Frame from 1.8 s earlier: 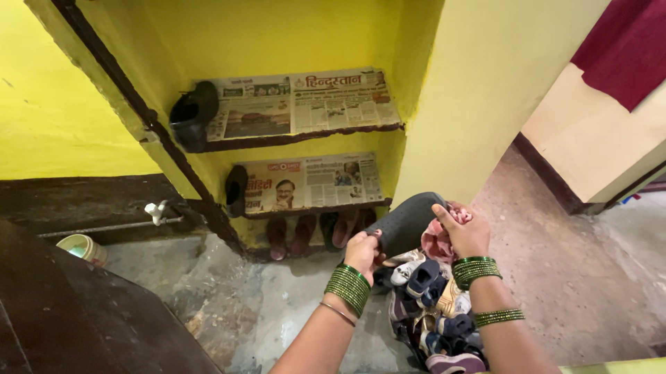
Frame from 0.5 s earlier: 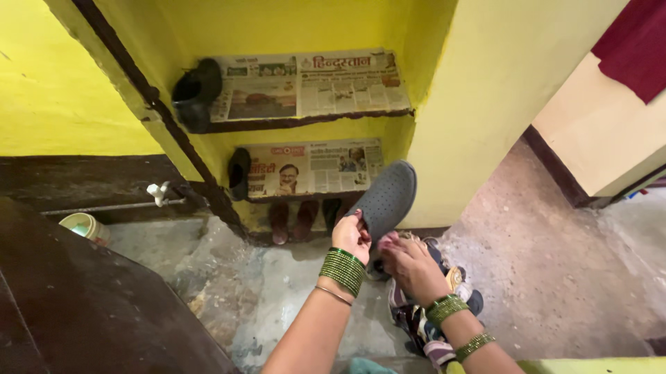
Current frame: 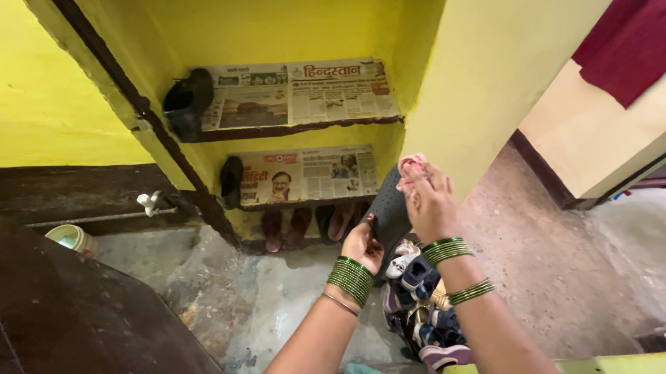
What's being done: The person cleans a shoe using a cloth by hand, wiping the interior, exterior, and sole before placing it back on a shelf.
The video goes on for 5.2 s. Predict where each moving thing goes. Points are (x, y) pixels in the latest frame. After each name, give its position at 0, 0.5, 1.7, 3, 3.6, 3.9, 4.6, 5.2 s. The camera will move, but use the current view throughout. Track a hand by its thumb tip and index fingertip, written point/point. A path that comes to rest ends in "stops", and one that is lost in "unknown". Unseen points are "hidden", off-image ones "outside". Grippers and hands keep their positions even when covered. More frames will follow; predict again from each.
dark grey perforated shoe: (388, 218) (376, 203) (386, 203) (377, 217) (369, 220) (370, 222) (375, 220) (389, 215)
pink cloth: (411, 172) (391, 246) (404, 259) (469, 195) (391, 212) (446, 215) (420, 210) (467, 212)
left hand: (370, 218)/(372, 219) (362, 211)/(360, 215) (369, 212)/(368, 214) (380, 226)/(379, 228) (383, 238)/(380, 238) (378, 236)/(374, 241) (383, 237)/(381, 243) (379, 224)/(379, 227)
right hand: (410, 192)/(411, 171) (392, 264)/(390, 245) (403, 272)/(401, 255) (463, 205)/(463, 189) (400, 237)/(384, 217) (447, 227)/(438, 216) (427, 225)/(421, 210) (468, 215)/(468, 204)

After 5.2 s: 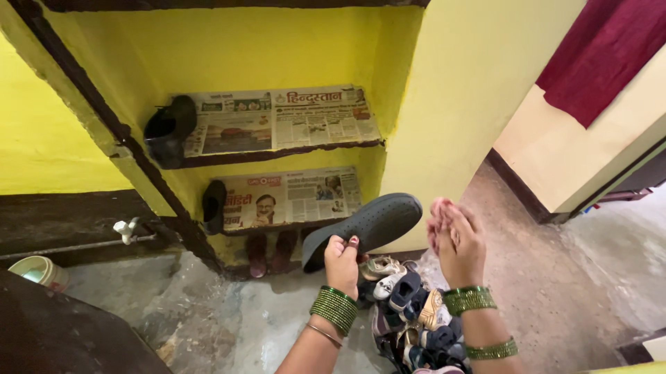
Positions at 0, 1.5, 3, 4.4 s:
dark grey perforated shoe: (364, 228) (373, 219) (369, 219) (362, 265)
pink cloth: (437, 220) (392, 235) (414, 271) (356, 206)
left hand: (355, 236)/(356, 240) (357, 234)/(359, 234) (372, 252)/(364, 241) (353, 230)/(361, 227)
right hand: (438, 223)/(438, 212) (390, 255)/(388, 239) (394, 272)/(402, 256) (362, 223)/(354, 204)

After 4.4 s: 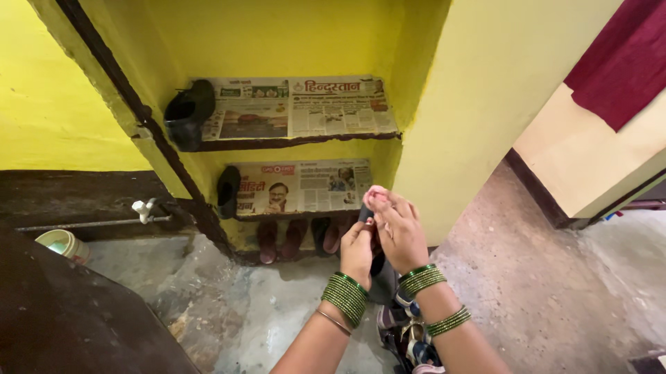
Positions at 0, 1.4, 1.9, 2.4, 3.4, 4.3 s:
dark grey perforated shoe: (377, 260) (382, 226) (379, 238) (383, 243) (383, 239) (411, 229)
pink cloth: (375, 199) (401, 224) (414, 246) (397, 198) (418, 231) (436, 251)
left hand: (370, 224)/(378, 222) (366, 214)/(372, 219) (366, 216)/(370, 227) (375, 218)/(383, 222) (372, 218)/(376, 227) (378, 234)/(388, 231)
right hand: (380, 217)/(373, 197) (400, 245)/(397, 222) (420, 257)/(416, 239) (395, 222)/(394, 200) (404, 236)/(418, 219) (426, 234)/(436, 221)

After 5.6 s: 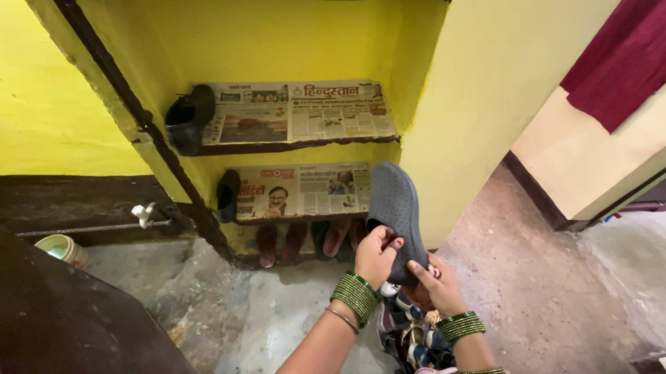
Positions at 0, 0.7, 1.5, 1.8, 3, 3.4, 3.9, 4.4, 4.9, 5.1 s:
dark grey perforated shoe: (399, 220) (387, 220) (376, 223) (357, 214) (357, 218) (346, 215) (372, 228) (368, 216) (369, 223) (376, 230)
pink cloth: (429, 276) (424, 278) (380, 199) (369, 221) (367, 233) (385, 274) (386, 180) (367, 246) (383, 221) (375, 221)
left hand: (401, 239)/(398, 239) (372, 215)/(375, 217) (370, 226)/(374, 220) (346, 222)/(347, 225) (350, 225)/(349, 230) (326, 218)/(326, 227) (358, 226)/(367, 229) (345, 225)/(358, 233) (360, 233)/(368, 246) (365, 238)/(377, 242)
right hand: (412, 266)/(411, 259) (412, 270)/(415, 252) (376, 215)/(383, 192) (374, 241)/(370, 219) (370, 259)/(367, 236) (391, 294)/(383, 281) (391, 204)/(387, 176) (376, 278)/(367, 255) (392, 241)/(389, 220) (380, 248)/(374, 224)

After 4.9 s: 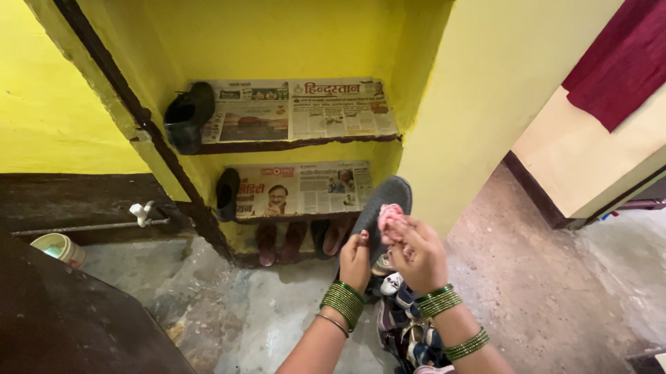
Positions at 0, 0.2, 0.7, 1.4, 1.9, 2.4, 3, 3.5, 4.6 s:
dark grey perforated shoe: (374, 223) (382, 230) (379, 232) (378, 235) (380, 231) (381, 235) (379, 240) (387, 243) (356, 214)
pink cloth: (390, 221) (382, 222) (380, 227) (411, 214) (382, 245) (414, 223) (389, 231) (455, 208) (371, 277)
left hand: (365, 233)/(372, 246) (370, 238)/(382, 243) (369, 236)/(374, 246) (368, 234)/(369, 251) (369, 237)/(377, 250) (373, 235)/(374, 252) (378, 244)/(380, 257) (372, 239)/(376, 254) (326, 219)/(329, 230)
right hand: (399, 242)/(396, 220) (387, 248)/(381, 225) (390, 252)/(375, 227) (416, 229)/(420, 206) (387, 260)/(386, 234) (414, 234)/(411, 220) (396, 245)/(382, 224) (450, 218)/(450, 203) (380, 290)/(369, 269)

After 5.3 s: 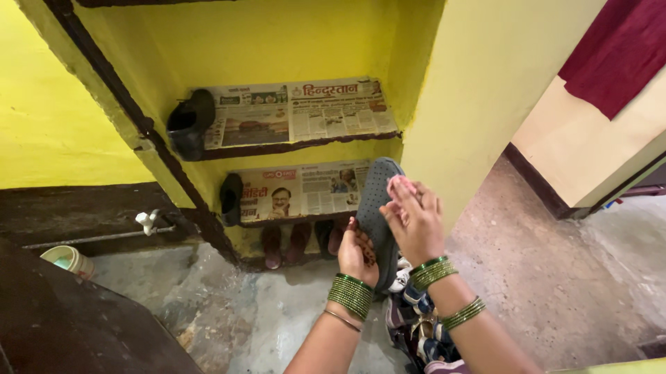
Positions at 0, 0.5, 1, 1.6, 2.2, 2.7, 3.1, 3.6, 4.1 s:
dark grey perforated shoe: (379, 220) (362, 208) (385, 218) (385, 213) (396, 217) (391, 232) (396, 242) (400, 236) (407, 234)
pink cloth: (400, 191) (380, 253) (415, 191) (396, 259) (391, 228) (452, 206) (449, 257) (450, 254) (455, 245)
left hand: (352, 223)/(358, 225) (332, 214)/(335, 230) (355, 219)/(360, 227) (354, 214)/(357, 225) (373, 222)/(388, 226) (373, 227)/(383, 236) (380, 230)/(381, 244) (358, 213)/(369, 229) (377, 223)/(377, 229)
right hand: (388, 208)/(399, 181) (387, 271)/(379, 248) (417, 210)/(418, 186) (403, 277)/(394, 253) (400, 248)/(391, 222) (447, 221)/(449, 207) (444, 218)/(438, 214) (444, 220)/(447, 212) (444, 221)/(449, 208)

